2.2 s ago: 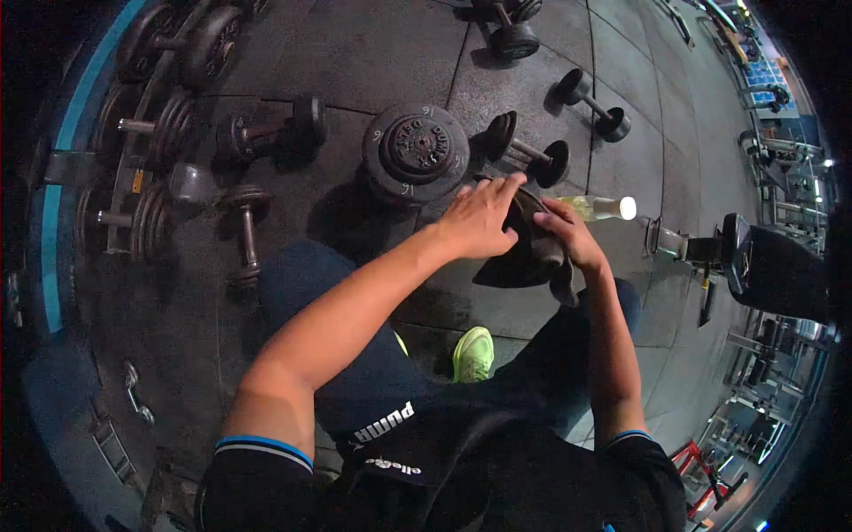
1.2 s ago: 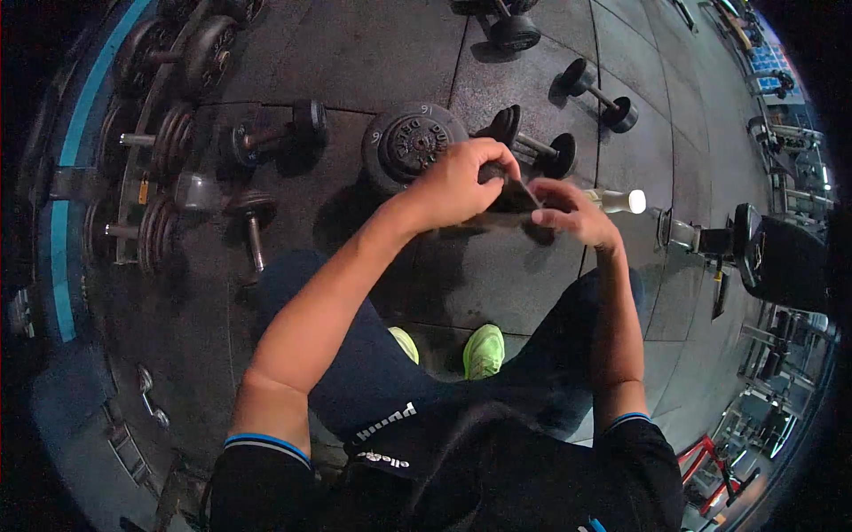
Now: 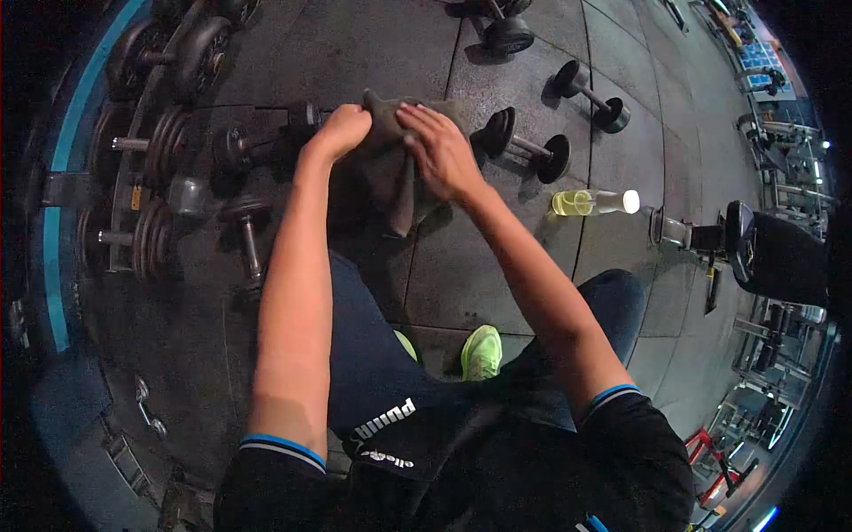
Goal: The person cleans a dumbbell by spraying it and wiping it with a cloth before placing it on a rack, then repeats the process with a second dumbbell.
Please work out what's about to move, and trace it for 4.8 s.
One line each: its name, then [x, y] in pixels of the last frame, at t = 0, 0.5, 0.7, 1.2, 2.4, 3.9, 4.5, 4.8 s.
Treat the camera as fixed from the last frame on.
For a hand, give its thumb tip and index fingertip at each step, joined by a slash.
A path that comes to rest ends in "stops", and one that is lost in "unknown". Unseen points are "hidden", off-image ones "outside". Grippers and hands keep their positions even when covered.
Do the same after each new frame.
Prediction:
olive-green cloth: [402, 162] [403, 157] [410, 170] [409, 167] [439, 168] [446, 174] [438, 184] [449, 173]
black stacked-plate dumbbell marked 16: hidden hidden hidden hidden [410, 171] hidden [439, 174] [430, 173]
left hand: [371, 111]/[373, 120] [396, 115]/[405, 118] [392, 119]/[386, 118] [393, 116]/[381, 113] [378, 168]/[363, 179] [389, 115]/[412, 125] [431, 107]/[426, 104] [434, 113]/[429, 119]
right hand: [412, 142]/[402, 112] [429, 132]/[439, 104] [447, 172]/[462, 138] [433, 176]/[460, 144] [445, 173]/[467, 146] [393, 214]/[383, 174] [390, 238]/[378, 198] [452, 250]/[445, 210]

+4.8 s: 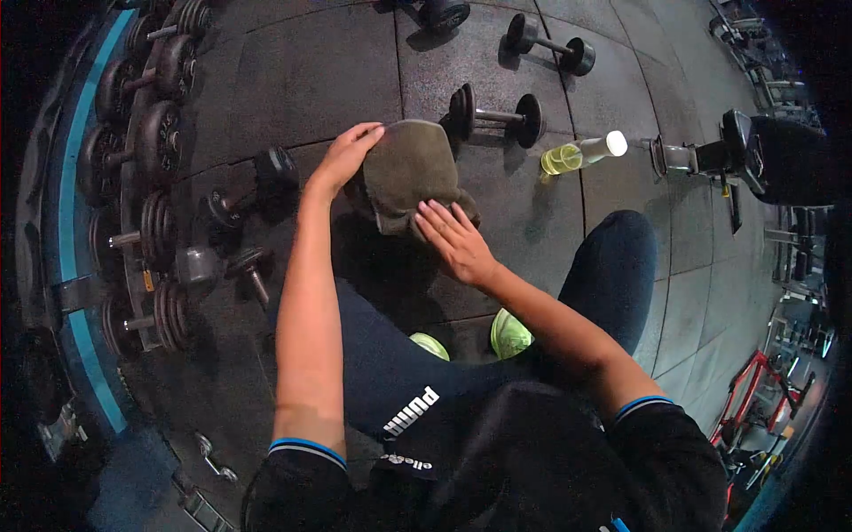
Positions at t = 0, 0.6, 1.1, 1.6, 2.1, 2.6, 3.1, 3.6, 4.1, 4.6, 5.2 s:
olive-green cloth: [413, 176] [384, 164] [398, 195] [397, 181] [404, 172] [406, 204] [394, 173] [400, 177] [512, 248] [550, 215] [550, 215]
black stacked-plate dumbbell marked 16: [402, 177] [383, 180] [382, 178] [386, 183] [386, 178] [383, 182] [388, 181] [393, 180] [398, 178] [406, 176] [373, 172]
left hand: [379, 123]/[380, 128] [322, 119]/[353, 115] [319, 122]/[336, 134] [327, 128]/[352, 137] [336, 121]/[354, 144] [340, 120]/[361, 152] [308, 125]/[354, 127] [349, 111]/[367, 133] [375, 108]/[366, 138] [438, 182]/[409, 118] [552, 335]/[494, 237]
right hand: [439, 248]/[419, 213] [377, 197]/[419, 118] [377, 152]/[369, 129] [394, 149]/[395, 118] [407, 193]/[428, 141] [379, 155]/[383, 127] [420, 255]/[388, 231] [376, 245]/[347, 217] [531, 229]/[531, 221] [411, 193]/[407, 162] [362, 181]/[355, 158]

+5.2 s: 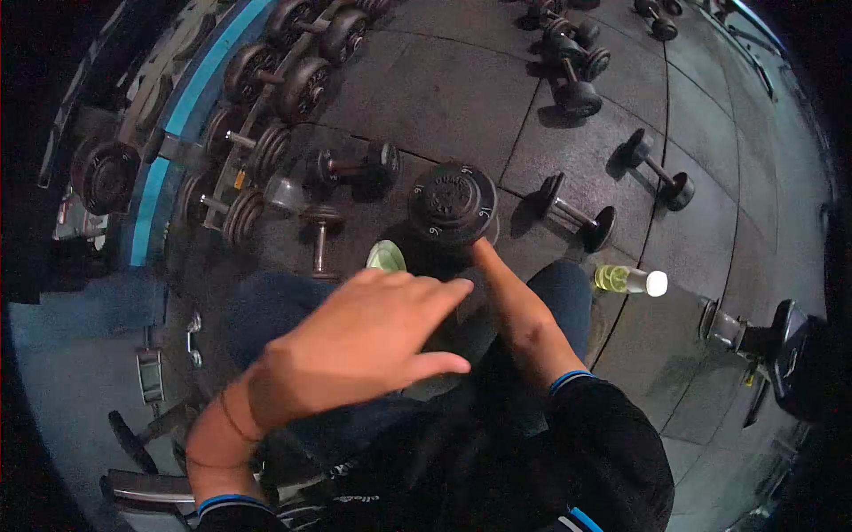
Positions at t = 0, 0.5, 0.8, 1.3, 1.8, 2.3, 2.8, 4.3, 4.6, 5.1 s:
black stacked-plate dumbbell marked 16: [451, 207] [455, 185] [474, 220] [478, 228] [514, 326] [683, 377] [438, 111] [171, 91] [136, 99] [125, 93]
left hand: [455, 366]/[458, 284] [425, 309]/[421, 243] [401, 324]/[401, 262] [385, 275]/[384, 242] [304, 339]/[307, 339] [75, 323]/[79, 328] [73, 171]/[72, 164] [89, 159]/[90, 147] [98, 161]/[103, 148] [55, 218]/[67, 203]
right hand: [439, 210]/[444, 189] [440, 176]/[443, 166] [463, 207]/[465, 214] [466, 216]/[470, 224] [486, 319]/[504, 322] [646, 350]/[650, 370] [388, 96]/[399, 120] [164, 100]/[169, 99] [134, 94]/[145, 81] [111, 397]/[141, 428]

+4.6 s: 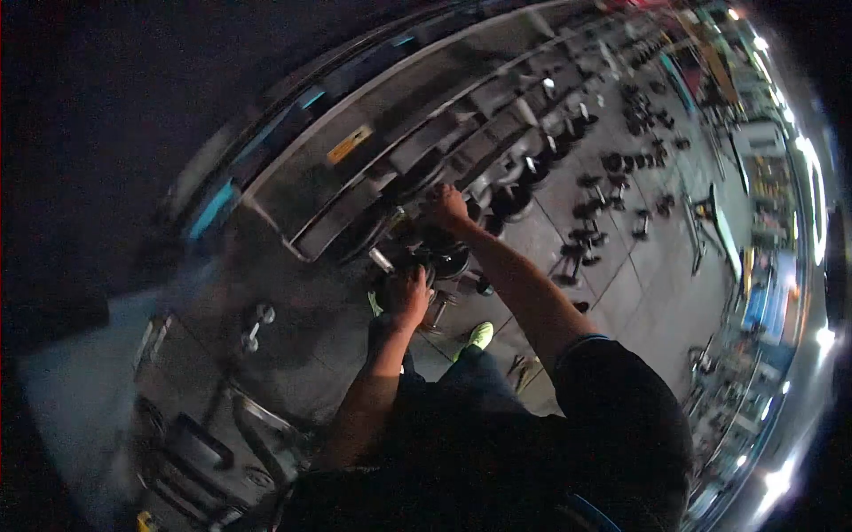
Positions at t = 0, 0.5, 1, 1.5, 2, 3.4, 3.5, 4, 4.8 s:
left hand: [433, 291]/[420, 265] [398, 339]/[395, 318] [504, 379]/[501, 363] [455, 421]/[452, 409] [482, 452]/[471, 448] [550, 495]/[541, 484] [551, 495]/[542, 485] [550, 498]/[542, 492] [559, 440]/[549, 441]
right hand: [435, 204]/[440, 189] [531, 419]/[531, 421] [475, 476]/[474, 474] [497, 492]/[497, 488] [518, 491]/[516, 488] [584, 468]/[580, 466] [585, 468]/[581, 466] [587, 470]/[583, 468] [600, 431]/[596, 430]

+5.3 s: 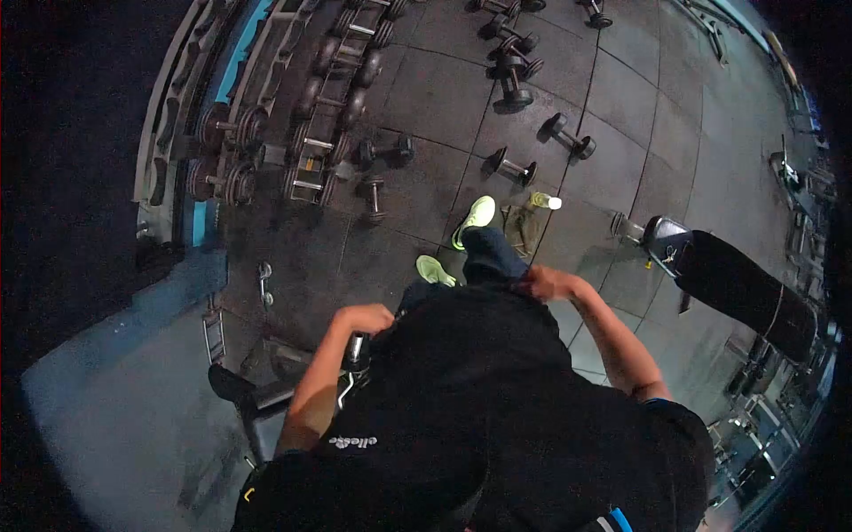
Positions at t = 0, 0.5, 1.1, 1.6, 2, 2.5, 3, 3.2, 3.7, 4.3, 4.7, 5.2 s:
black round-head dumbbell: [385, 150] [385, 150] [385, 150] [385, 150] [385, 150] [389, 149] [445, 141] [464, 132] [466, 128] [472, 134] stops
left hand: [391, 325]/[381, 330] [403, 254]/[394, 244] [400, 181]/[394, 175] [403, 195]/[393, 188] [411, 194]/[398, 183] [402, 186]/[390, 176] [398, 177]/[389, 169] [400, 176]/[390, 168] [406, 177]/[396, 168] [410, 175]/[401, 168] [414, 177]/[404, 168] [462, 164]/[465, 150]
right hand: [515, 284]/[526, 292] [487, 228]/[489, 217] [475, 175]/[477, 172] [458, 159]/[460, 155] [402, 152]/[401, 147] [388, 152]/[387, 148] [438, 141]/[445, 141] [457, 129]/[464, 133] [461, 127]/[469, 125] [516, 185]/[521, 186] [546, 193]/[561, 202] [559, 198]/[567, 199]

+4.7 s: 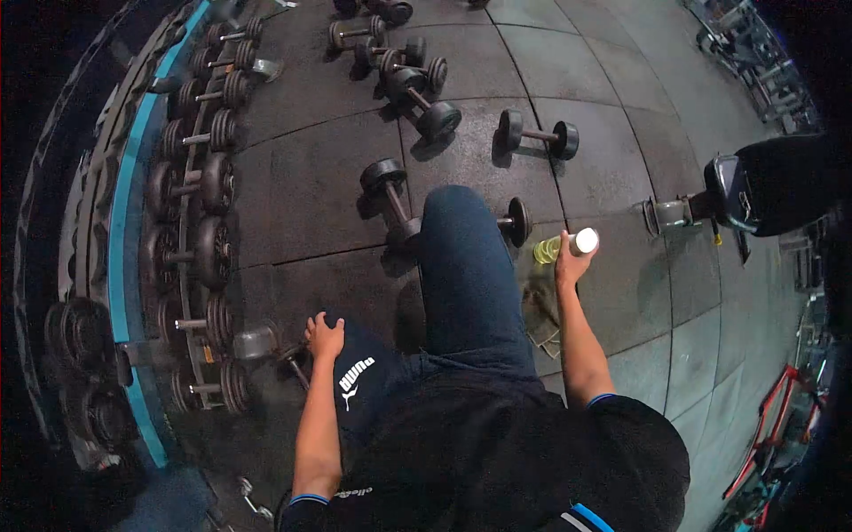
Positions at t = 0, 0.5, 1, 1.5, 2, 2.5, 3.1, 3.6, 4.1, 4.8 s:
black round-head dumbbell: [395, 206] [395, 206] [390, 203] [349, 223] [344, 224] [351, 223] [347, 227] stops
clear spray bottle with white top and yellow liquid: [564, 246] [577, 246] [580, 236] [440, 162] [401, 243] [396, 238] [386, 226] [390, 231] [391, 232] [397, 250]
left hand: [341, 321]/[322, 314] [404, 262]/[396, 237] [395, 251]/[406, 220] [381, 262]/[348, 242] [373, 251]/[336, 250] [383, 249]/[341, 253] [373, 253]/[336, 256] stops
right hand: [565, 233]/[592, 233] [597, 225]/[607, 220] [592, 209]/[604, 198] [429, 136]/[430, 110] [370, 230]/[372, 220] [366, 213]/[371, 209] [363, 206]/[371, 192] [367, 217]/[371, 200] [363, 220]/[370, 205] [373, 244]/[372, 228]

